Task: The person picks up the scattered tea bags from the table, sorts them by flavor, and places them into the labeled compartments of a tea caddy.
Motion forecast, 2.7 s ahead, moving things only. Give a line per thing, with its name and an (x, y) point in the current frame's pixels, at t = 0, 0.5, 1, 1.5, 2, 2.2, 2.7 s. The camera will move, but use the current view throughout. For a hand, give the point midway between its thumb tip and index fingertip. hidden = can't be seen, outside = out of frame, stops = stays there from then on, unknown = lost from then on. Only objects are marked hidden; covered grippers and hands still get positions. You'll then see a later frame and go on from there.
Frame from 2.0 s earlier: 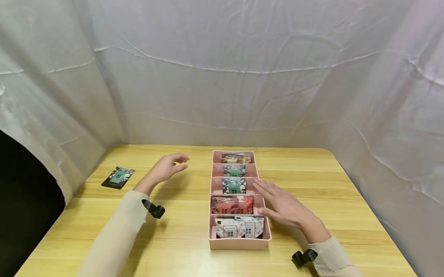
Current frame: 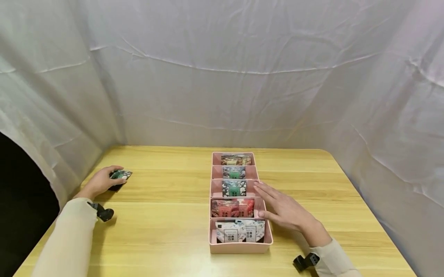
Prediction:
dark floral tea bag with green label: (119, 178) (121, 183) (122, 189) (134, 182) (155, 177) (164, 176) hidden
left hand: (127, 174) (129, 175) (132, 178) (142, 171) (162, 164) (171, 163) unknown

